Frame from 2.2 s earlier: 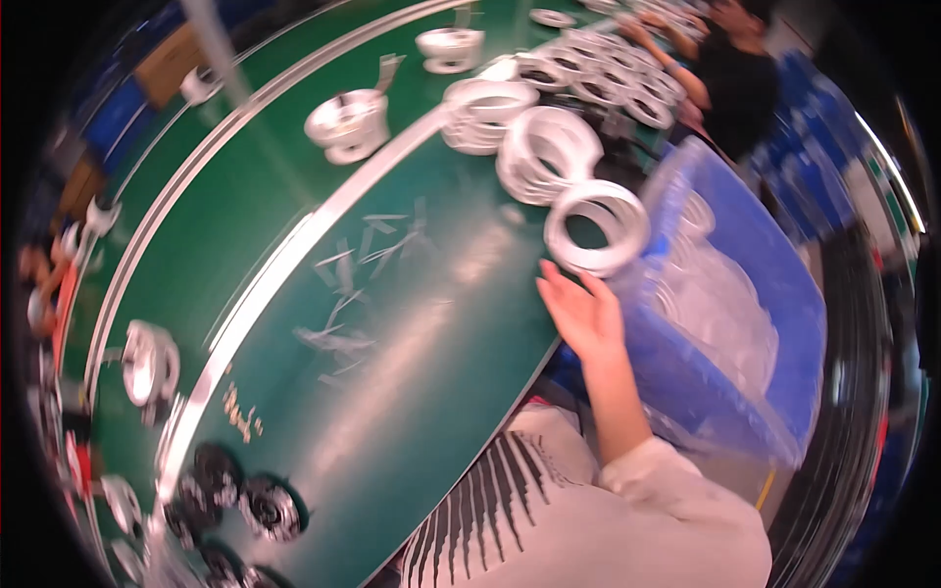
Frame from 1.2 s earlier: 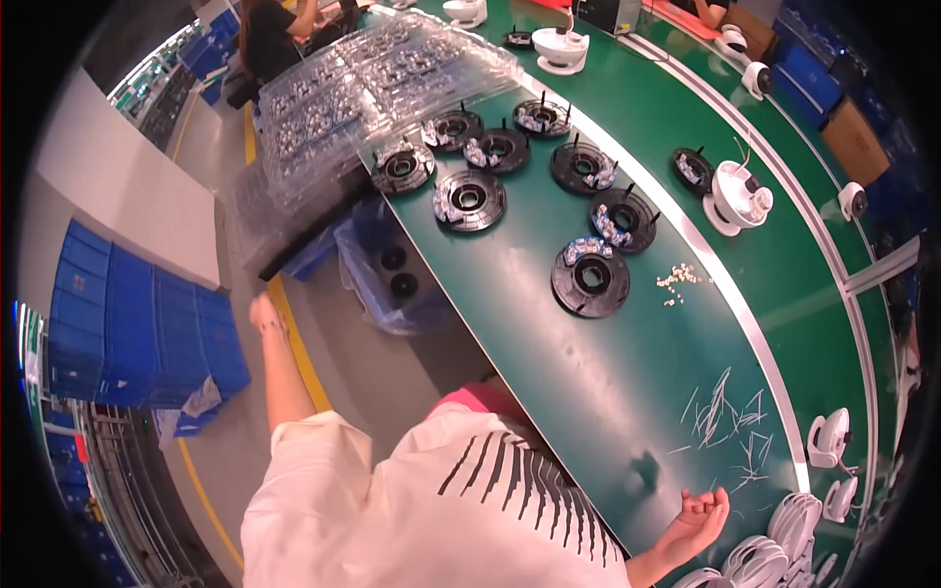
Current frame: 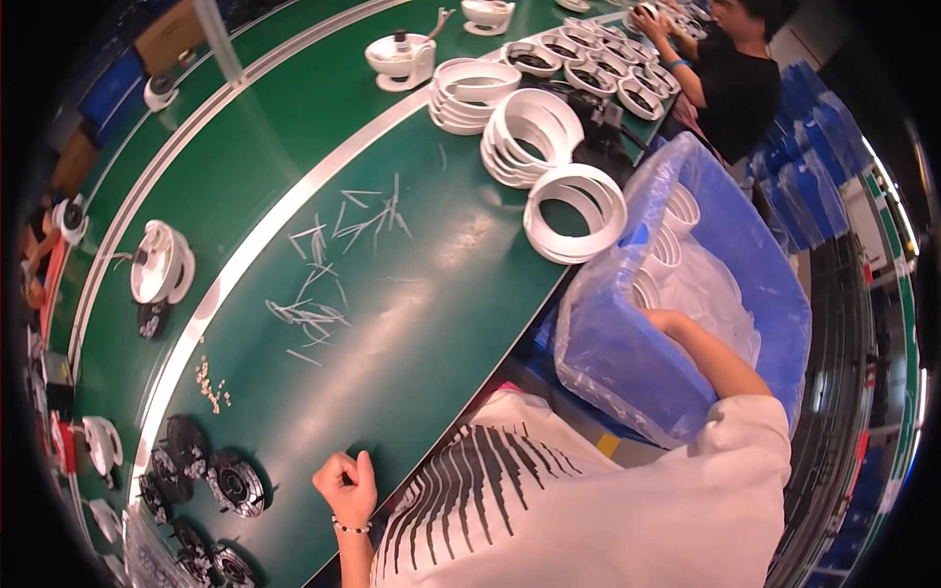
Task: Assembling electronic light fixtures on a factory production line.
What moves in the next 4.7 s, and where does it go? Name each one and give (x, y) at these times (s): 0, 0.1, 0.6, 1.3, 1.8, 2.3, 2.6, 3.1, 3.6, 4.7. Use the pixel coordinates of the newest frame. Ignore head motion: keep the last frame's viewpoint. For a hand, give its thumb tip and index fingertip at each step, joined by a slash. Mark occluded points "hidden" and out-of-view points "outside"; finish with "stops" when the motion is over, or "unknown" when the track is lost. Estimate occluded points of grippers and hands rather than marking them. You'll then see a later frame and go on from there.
stack of white plastic rings: (644, 291) (645, 292) (724, 251) (445, 121) (456, 126) (447, 126) (445, 122) (444, 124) (444, 124) (441, 104)
stack of white plastic rings: (663, 247) (663, 247) (663, 247) (663, 247) (663, 247) (663, 247) (663, 247) (663, 247) (663, 247) (682, 197)
black disc with circuit board: (151, 319) (151, 319) (151, 319) (151, 319) (151, 319) (184, 261) (145, 461) (225, 494) hidden hidden
left hand: (361, 451)/(352, 479) (359, 454)/(349, 480) (338, 428)/(322, 450) (327, 419)/(315, 440) (198, 271)/(162, 241) (222, 261)/(200, 249) (188, 441)/(154, 438) (249, 509)/(222, 500) (314, 339)/(315, 309) (454, 137)/(453, 114)
right hand: (614, 338)/(601, 325) (623, 335)/(608, 321) (719, 265)/(754, 232) (462, 117)/(454, 121) (450, 136)/(486, 127) (432, 137)/(477, 112) (417, 140)/(474, 100) (548, 232)/(594, 181) (669, 253)/(671, 221) (666, 224)/(671, 202)

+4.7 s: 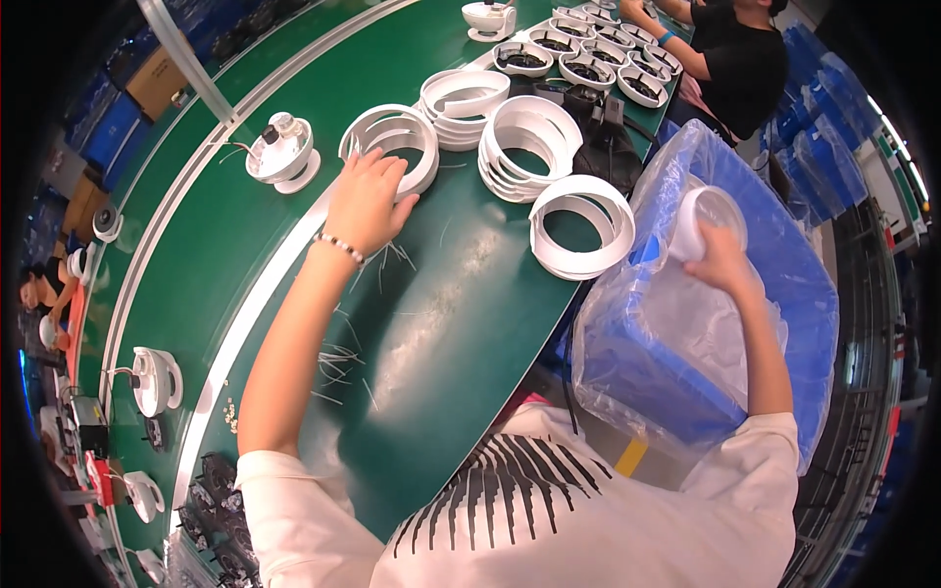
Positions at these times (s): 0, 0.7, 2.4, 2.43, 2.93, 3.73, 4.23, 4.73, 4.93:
stack of white plastic rings: (390, 150) (357, 189) (328, 172) (326, 173) (332, 203) stops
stack of white plastic rings: (707, 225) (445, 213) (425, 242) stops
stack of white plastic rings: (698, 215) (698, 215) (702, 230) (702, 238) (770, 233) (481, 350) (501, 362) (495, 349) (509, 332)
left hand: (410, 195)/(403, 166) (326, 335)/(302, 274) (395, 177)/(394, 170) (386, 182)/(386, 175) (235, 325)/(232, 318) (461, 459)/(491, 453) (464, 431)/(461, 414) (468, 443)/(455, 407) (300, 393)/(276, 371)
right hand: (687, 262)/(693, 233) (475, 218)/(476, 211) (677, 273)/(685, 251) (676, 275)/(685, 253) (789, 239)/(792, 226) (524, 386)/(550, 344) (526, 453)/(593, 419) (535, 399)/(539, 388) (548, 391)/(549, 386)

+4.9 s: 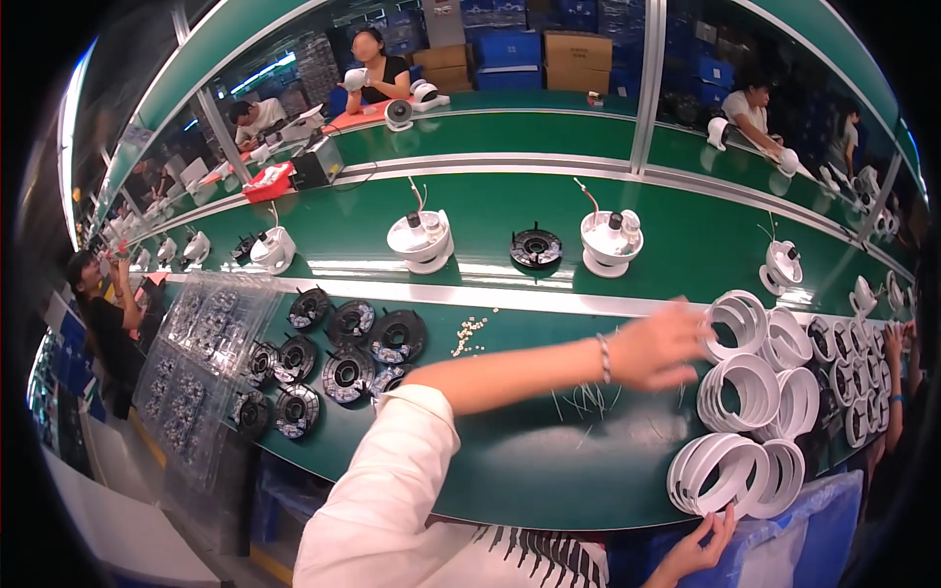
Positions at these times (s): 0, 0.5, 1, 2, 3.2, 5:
black disc with circuit board: (535, 248) (535, 248) (574, 248) (490, 358) (506, 379) (518, 357)
white plastic ring: hidden (739, 475) (703, 521) (538, 449) (509, 380) (521, 357)
left hand: (686, 378)/(700, 356) (569, 213)/(566, 205) (562, 237)/(556, 221) (490, 347)/(486, 332) (499, 371)/(504, 351) (493, 329)/(529, 329)
right hand: (714, 517)/(715, 516) (730, 505)/(752, 498) (698, 525)/(731, 517) (517, 490)/(527, 478) (509, 417)/(570, 340) (504, 416)/(559, 350)

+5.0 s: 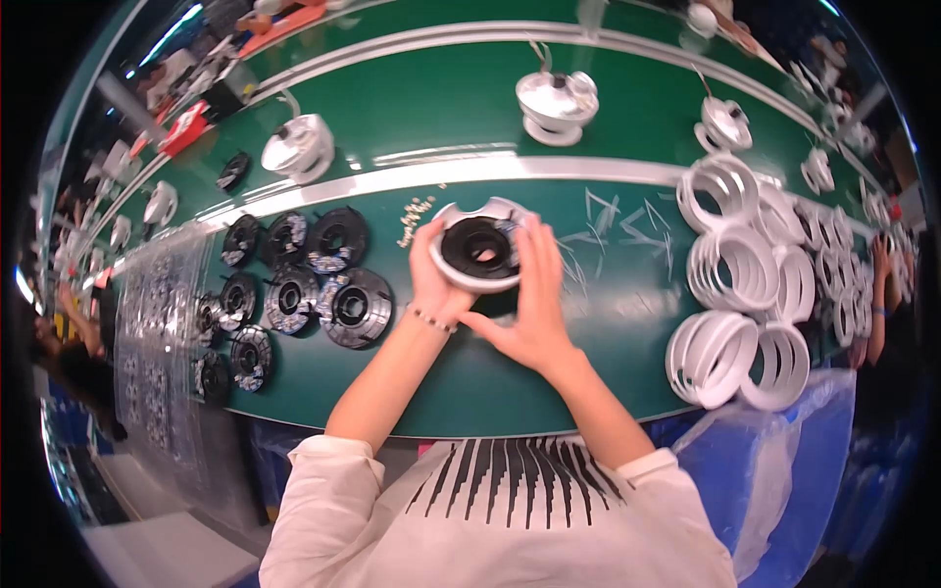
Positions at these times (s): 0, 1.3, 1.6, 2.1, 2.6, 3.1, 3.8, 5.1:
black disc with circuit board: (479, 247) (552, 122) stops
white plastic ring: (482, 245) (552, 122) stops
black disc with circuit board: (338, 240) (336, 243) (355, 183) (434, 258) (423, 244) (432, 253) (432, 259) (426, 296)
white plastic ring: hidden (734, 353) (777, 360) (492, 356) (503, 340) (506, 335) (463, 253) (445, 296)
left hand: (442, 216)/(485, 210) (327, 226)/(326, 207) (329, 191)/(327, 176) (392, 253)/(398, 245) (413, 247)/(416, 236) (423, 254)/(424, 242) (415, 262)/(437, 226) (391, 246)/(457, 244)
right hand: (472, 319)/(527, 231) (710, 360)/(713, 362) (732, 389)/(745, 384) (534, 397)/(533, 392) (494, 396)/(517, 296) (495, 385)/(535, 284) (453, 311)/(509, 202) (464, 353)/(457, 236)

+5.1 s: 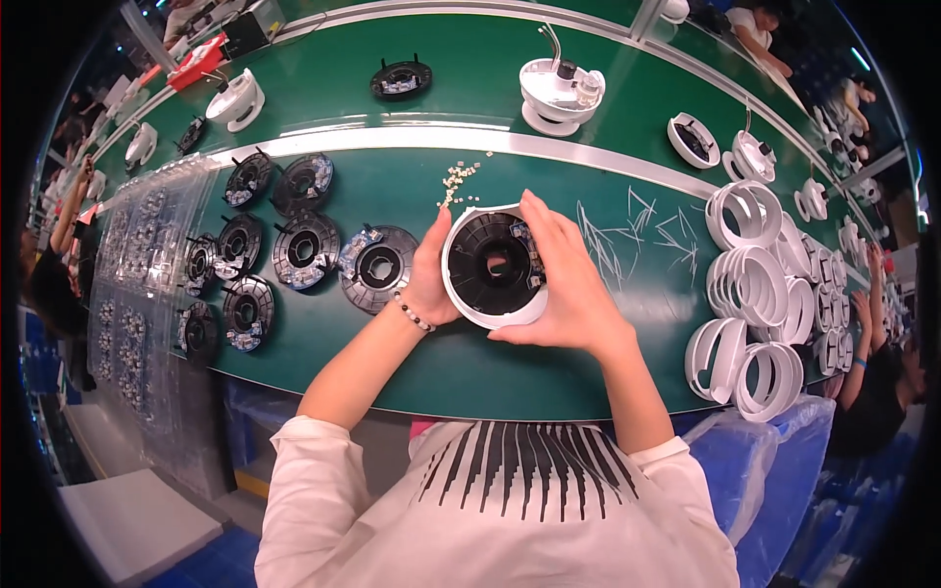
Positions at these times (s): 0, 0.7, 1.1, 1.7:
black disc with circuit board: (496, 263) (501, 277) (499, 272) (540, 300)
white plastic ring: (497, 266) (499, 277) (498, 274) (543, 302)
left hand: (441, 204)/(512, 213) (466, 242)/(515, 232) (466, 236)/(514, 223) (512, 250)/(543, 265)
right hand: (506, 329)/(526, 205) (498, 337)/(533, 219) (492, 334)/(537, 224) (550, 344)/(566, 321)

